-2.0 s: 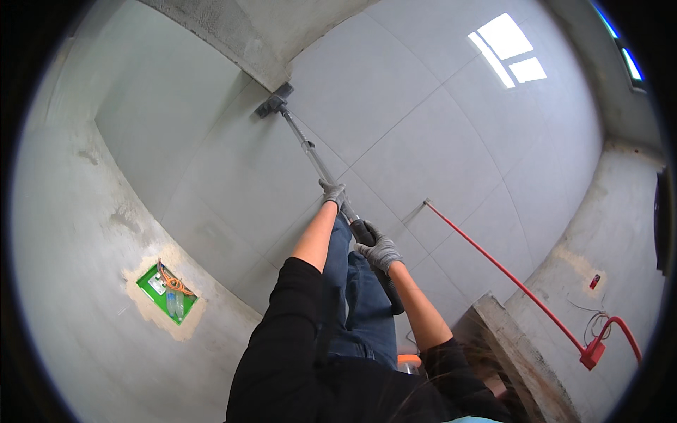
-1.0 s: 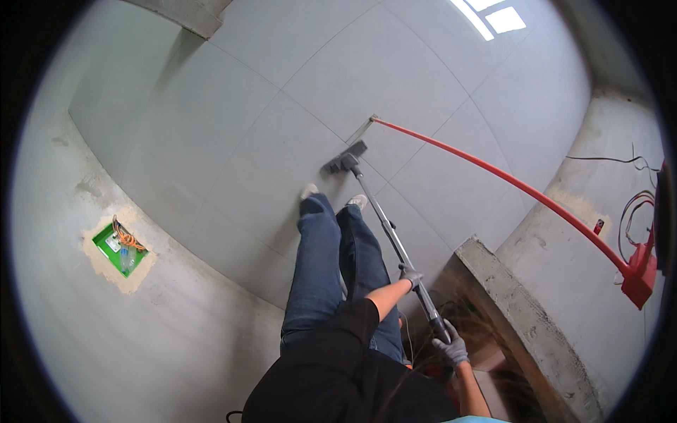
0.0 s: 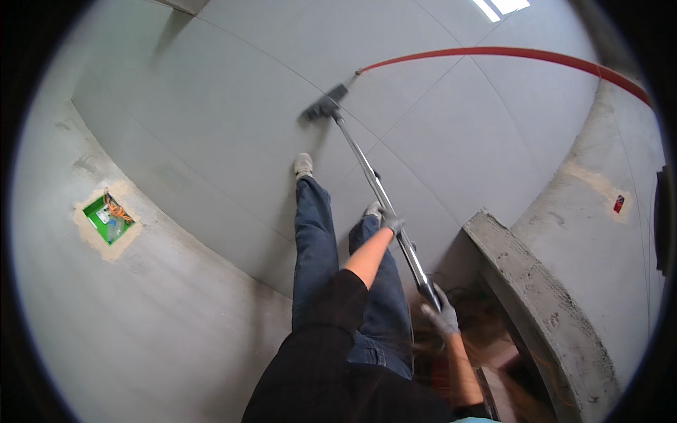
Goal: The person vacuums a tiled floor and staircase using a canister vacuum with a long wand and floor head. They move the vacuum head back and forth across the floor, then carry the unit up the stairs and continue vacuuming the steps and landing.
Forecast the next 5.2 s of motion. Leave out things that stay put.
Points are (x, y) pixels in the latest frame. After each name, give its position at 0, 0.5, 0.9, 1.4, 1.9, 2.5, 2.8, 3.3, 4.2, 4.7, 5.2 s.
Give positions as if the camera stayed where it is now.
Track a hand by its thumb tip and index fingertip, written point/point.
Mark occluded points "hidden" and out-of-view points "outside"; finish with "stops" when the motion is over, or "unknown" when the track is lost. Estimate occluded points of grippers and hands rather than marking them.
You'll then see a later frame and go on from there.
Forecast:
metal vacuum wand with floor head and hose: (373, 182) (386, 200) (321, 73) (367, 151) (395, 191) (400, 196) (395, 212) (415, 201) (385, 260) (381, 228) (286, 92)
left hand: (404, 220)/(377, 209) (412, 242)/(388, 229) (354, 119)/(320, 109) (392, 195)/(378, 190) (397, 224)/(385, 212) (401, 232)/(392, 221) (395, 251)/(385, 236) (407, 240)/(389, 218) (379, 302)/(364, 287) (396, 264)/(382, 257) (323, 128)/(307, 123)
right hand: (423, 307)/(436, 285) (431, 342)/(444, 322) (348, 156)/(365, 144) (406, 282)/(419, 264) (409, 314)/(422, 299) (402, 319)/(416, 306) (388, 339)/(404, 326) (399, 327)/(403, 313) (381, 380)/(396, 362) (416, 345)/(428, 323) (321, 185)/(333, 165)

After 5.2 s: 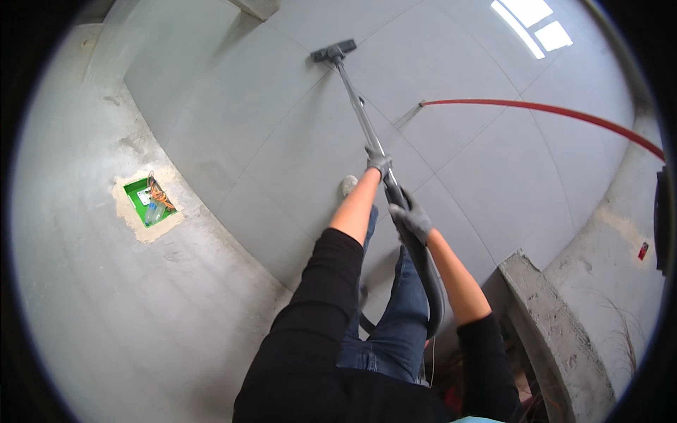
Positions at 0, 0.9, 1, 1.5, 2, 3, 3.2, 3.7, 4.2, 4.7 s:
metal vacuum wand with floor head and hose: (361, 114) (416, 263) (406, 254) (290, 155) (372, 281) (302, 278) (266, 245) (263, 254) (205, 219) (225, 160)
left hand: (388, 155)/(373, 147) (448, 310)/(429, 298) (440, 300)/(420, 288) (321, 191)/(302, 177) (414, 314)/(395, 307) (342, 309)/(340, 307) (310, 270)/(310, 271) (313, 279)/(299, 272) (233, 210)/(237, 212) (264, 150)/(268, 155)
right hand: (391, 210)/(400, 193) (449, 377)/(462, 357) (439, 367)/(453, 347) (311, 252)/(328, 228) (408, 385)/(421, 363) (335, 369)/(347, 352) (304, 331)/(314, 313) (298, 347)/(306, 325) (226, 242)/(222, 229) (251, 150)/(252, 134)

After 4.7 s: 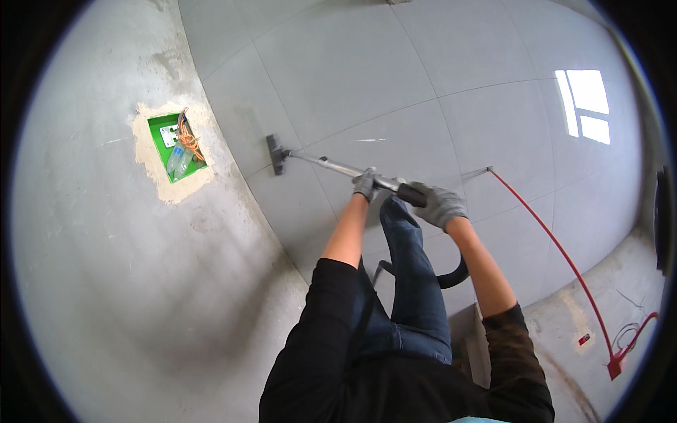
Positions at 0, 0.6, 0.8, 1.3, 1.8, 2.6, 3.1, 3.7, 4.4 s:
metal vacuum wand with floor head and hose: (338, 167) (407, 220) (384, 215) (352, 224) (354, 186) (381, 196) (336, 262) (291, 218) (343, 319)
left hand: (372, 166)/(371, 171) (436, 263)/(416, 254) (410, 256)/(393, 245) (367, 267)/(356, 249) (373, 222)/(352, 203) (387, 227)/(375, 202) (356, 304)/(341, 291) (318, 243)/(296, 230) (369, 340)/(354, 327)
right hand: (416, 209)/(414, 185) (440, 342)/(453, 325) (404, 338)/(419, 322) (347, 329)/(362, 319) (350, 291)/(361, 280) (362, 284)/(370, 274) (338, 357)/(351, 343) (314, 301)/(324, 283) (361, 387)/(370, 375)

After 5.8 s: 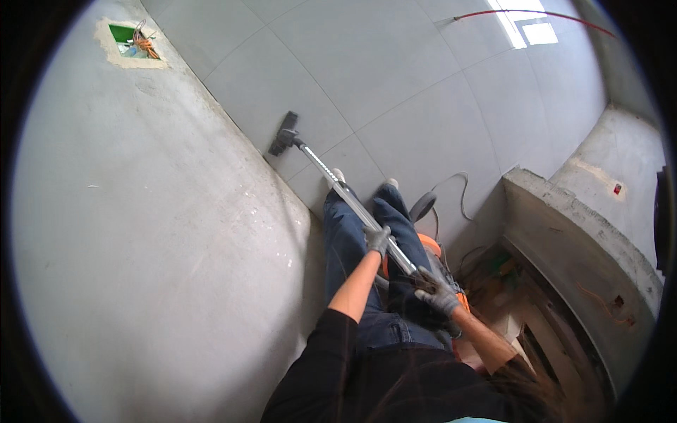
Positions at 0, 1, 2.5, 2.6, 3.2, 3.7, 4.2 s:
metal vacuum wand with floor head and hose: (349, 198) (396, 215) (432, 222) (433, 227) (395, 178) (445, 218) (459, 248)
orange and grey vacuum canister: (442, 277) (442, 277) (442, 277) (442, 277) (442, 277) (418, 289) (428, 314)
left hand: (391, 229)/(376, 228) (420, 234)/(409, 231) (447, 260)/(428, 251) (441, 259)/(428, 253) (397, 192)/(393, 193) (444, 214)/(445, 217) (461, 246)/(458, 252)
right hand: (419, 294)/(425, 268) (460, 293)/(462, 271) (473, 311)/(475, 298) (471, 315)/(476, 300) (475, 294)/(475, 294) (427, 314)/(422, 317) (443, 332)/(436, 331)

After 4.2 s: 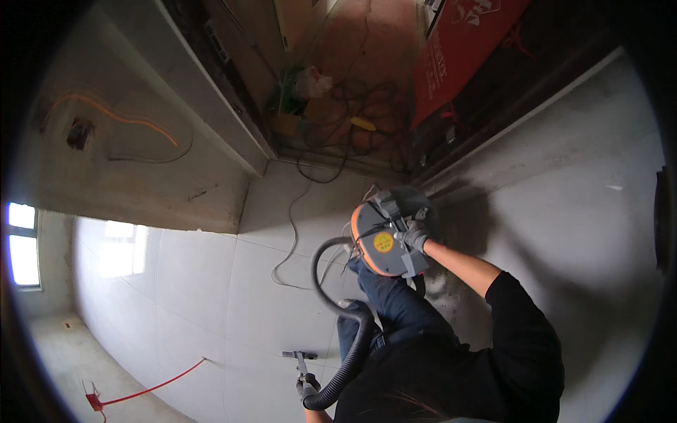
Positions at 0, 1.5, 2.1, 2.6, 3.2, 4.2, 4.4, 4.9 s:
metal vacuum wand with floor head and hose: (303, 368) (309, 240) (305, 213) (331, 158) (338, 140) (376, 61) (366, 67) (349, 102)
orange and grey vacuum canister: (389, 233) (339, 32) (339, 23) (370, 4) outside outside outside outside
left hand: (300, 372)/(304, 376) (286, 223)/(293, 219) (309, 198)/(314, 196) (336, 157)/(339, 156) (341, 132)/(344, 130) (380, 57)/(382, 57) (366, 62)/(366, 61) (362, 91)/(365, 91)
right hand: (390, 237)/(397, 235) (358, 44)/(364, 39) (365, 28)/(364, 26) (401, 12)/(397, 11) outside outside outside outside

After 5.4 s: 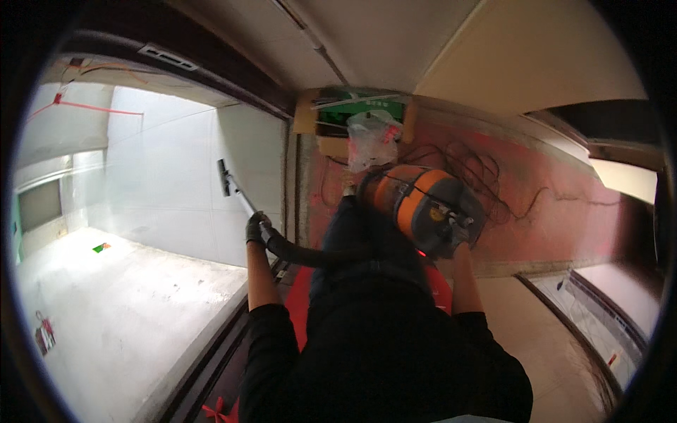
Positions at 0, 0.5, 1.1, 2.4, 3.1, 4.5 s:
metal vacuum wand with floor head and hose: (244, 202) (213, 206) (198, 197) (165, 204) (191, 199) (157, 200)
orange and grey vacuum canister: (428, 208) (417, 219) stops
left hand: (256, 210)/(258, 215) (224, 215)/(225, 221) (236, 196)/(237, 198) (185, 199)/(184, 205) (202, 199)/(204, 202) (169, 182)/(174, 185)
right hand: (458, 217)/(454, 218) (475, 219)/(477, 220) (237, 215)/(234, 194) (182, 218)/(182, 203) (181, 248)/(196, 246) (157, 258)/(170, 246)

